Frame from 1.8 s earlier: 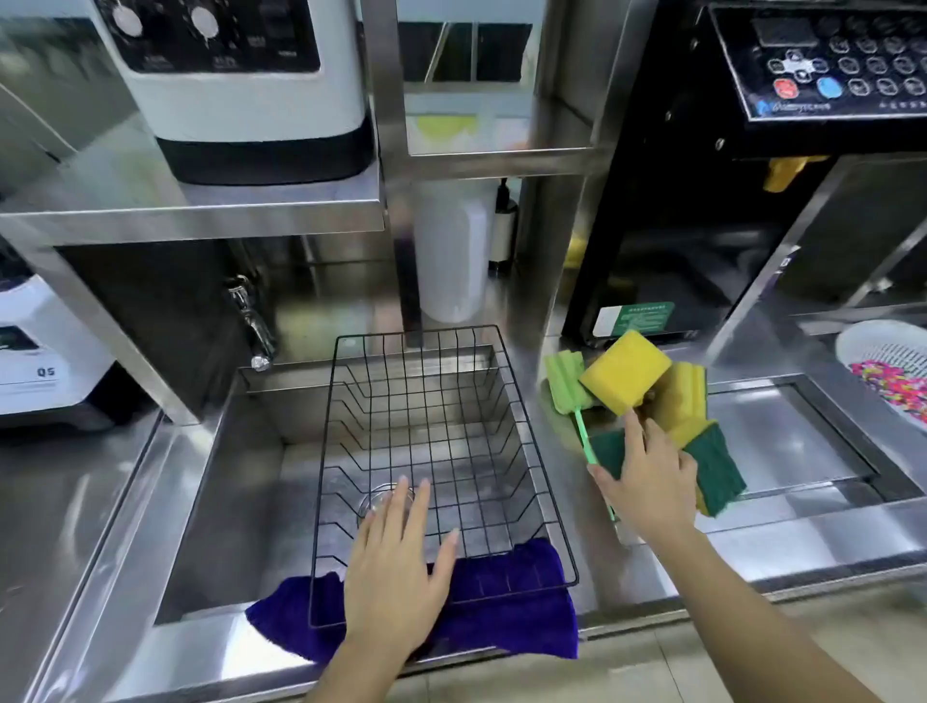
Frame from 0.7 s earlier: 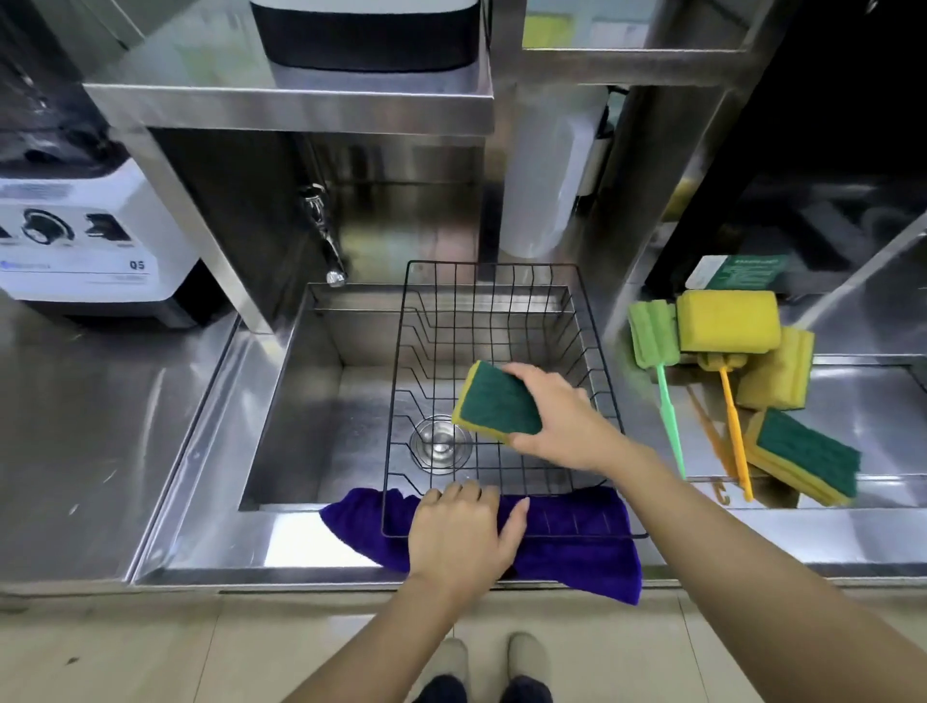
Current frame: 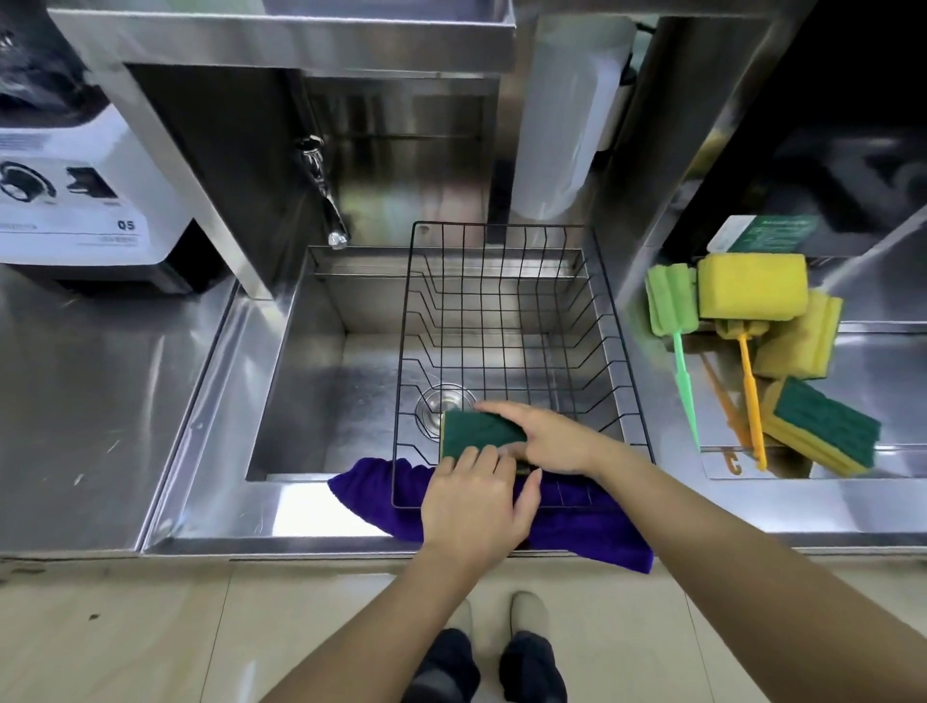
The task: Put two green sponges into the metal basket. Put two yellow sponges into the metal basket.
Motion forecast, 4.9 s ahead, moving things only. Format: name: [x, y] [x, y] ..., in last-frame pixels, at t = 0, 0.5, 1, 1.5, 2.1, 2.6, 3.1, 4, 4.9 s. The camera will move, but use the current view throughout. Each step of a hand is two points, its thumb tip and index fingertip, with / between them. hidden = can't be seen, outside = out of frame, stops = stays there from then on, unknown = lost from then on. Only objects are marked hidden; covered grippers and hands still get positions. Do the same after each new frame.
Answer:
green-topped scouring sponge: [821, 426] [821, 426] [803, 415] [878, 384] [610, 280] [464, 365] [473, 384] stops
ridged yellow sponge with green pad: [801, 338] [801, 338] [801, 338] [801, 338] [801, 338] [801, 338] [801, 338] [801, 338] [884, 313]
left hand: [528, 468]/[497, 477] [642, 495]/[596, 493] [680, 491]/[629, 465] [677, 492]/[626, 468] [578, 472]/[535, 478] [562, 476]/[530, 481] [564, 474]/[531, 476] [671, 498]/[615, 467] [673, 484]/[620, 464]
right hand: [496, 451]/[472, 401] [637, 371]/[634, 342] [805, 450]/[831, 387] [854, 420]/outside [599, 319]/[632, 262] [468, 394]/[468, 331] [474, 401]/[470, 357] [725, 305]/[723, 287] [853, 326]/[901, 345]

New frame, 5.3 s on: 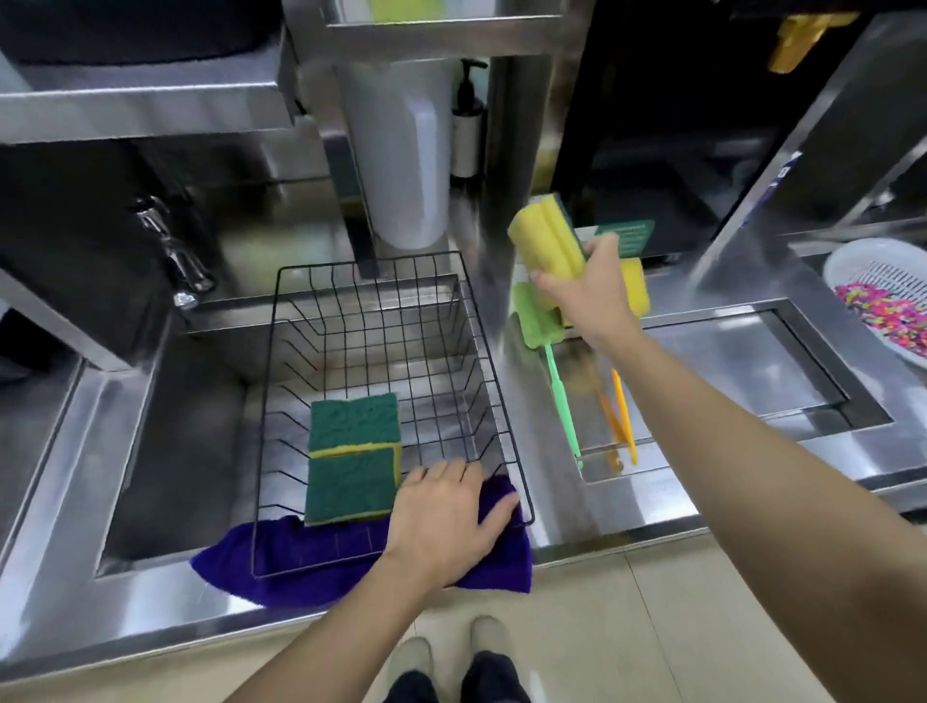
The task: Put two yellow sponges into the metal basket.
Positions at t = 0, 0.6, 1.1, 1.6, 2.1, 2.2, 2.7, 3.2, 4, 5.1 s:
ridged yellow sponge with green pad: [547, 241] [335, 362] [347, 374] stops
yellow sponge with dark green pad: [630, 287] [630, 287] [630, 287] [630, 287] [630, 287] [630, 287] [596, 279] [490, 248] [377, 288] [344, 326]
left hand: [514, 489]/[476, 478] [418, 480]/[397, 496] [409, 480]/[398, 501] [412, 487]/[402, 504] [539, 500]/[500, 493] [548, 500]/[508, 481] [542, 508]/[494, 509] [525, 482]/[492, 488] [419, 466]/[395, 491] [413, 470]/[400, 491]
right hand: [533, 272]/[580, 257] [362, 372]/[360, 340] [358, 390]/[366, 376] [365, 383]/[363, 380] [500, 281]/[503, 269] [564, 265]/[588, 240] [590, 267]/[630, 268] [499, 262]/[518, 226] [394, 300]/[401, 269] [373, 317]/[393, 308]

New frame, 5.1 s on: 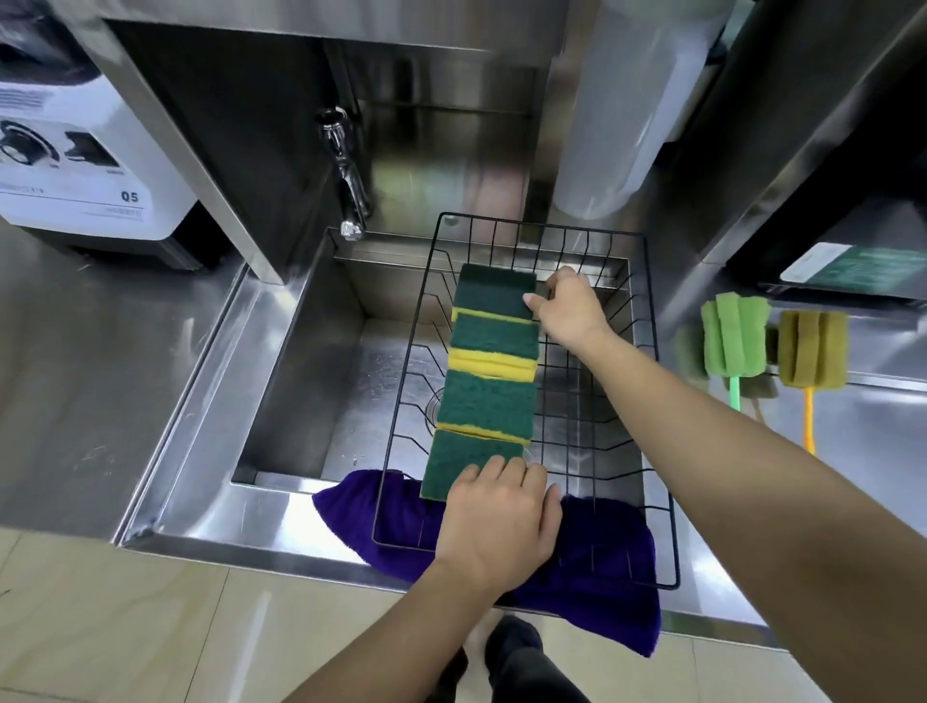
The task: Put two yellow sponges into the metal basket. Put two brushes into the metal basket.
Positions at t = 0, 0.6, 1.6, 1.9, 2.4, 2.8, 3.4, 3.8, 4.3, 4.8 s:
green sponge brush: [734, 373] [739, 395] [652, 332] [582, 382] [560, 389] stops
yellow sponge brush with orange handle: [810, 387] [810, 387] [810, 387] [810, 387] [810, 387] [810, 387] [810, 387] [820, 383] [681, 290] [605, 374]
left hand: [549, 482]/[526, 496] [636, 529]/[587, 520] [600, 522]/[563, 527] [573, 523]/[540, 528] [571, 525]/[542, 529] [618, 545]/[575, 535] [682, 571]/[628, 548] [686, 566]/[632, 549] [666, 556]/[614, 549] [652, 557]/[614, 544]
right hand: [527, 291]/[548, 284] [749, 351]/[752, 343] [662, 342]/[664, 377] [568, 403]/[585, 402] [550, 421]/[550, 425] [594, 401]/[590, 389] [805, 445]/[839, 453] [798, 446]/[792, 461] [649, 369]/[661, 384] [602, 451]/[603, 479]

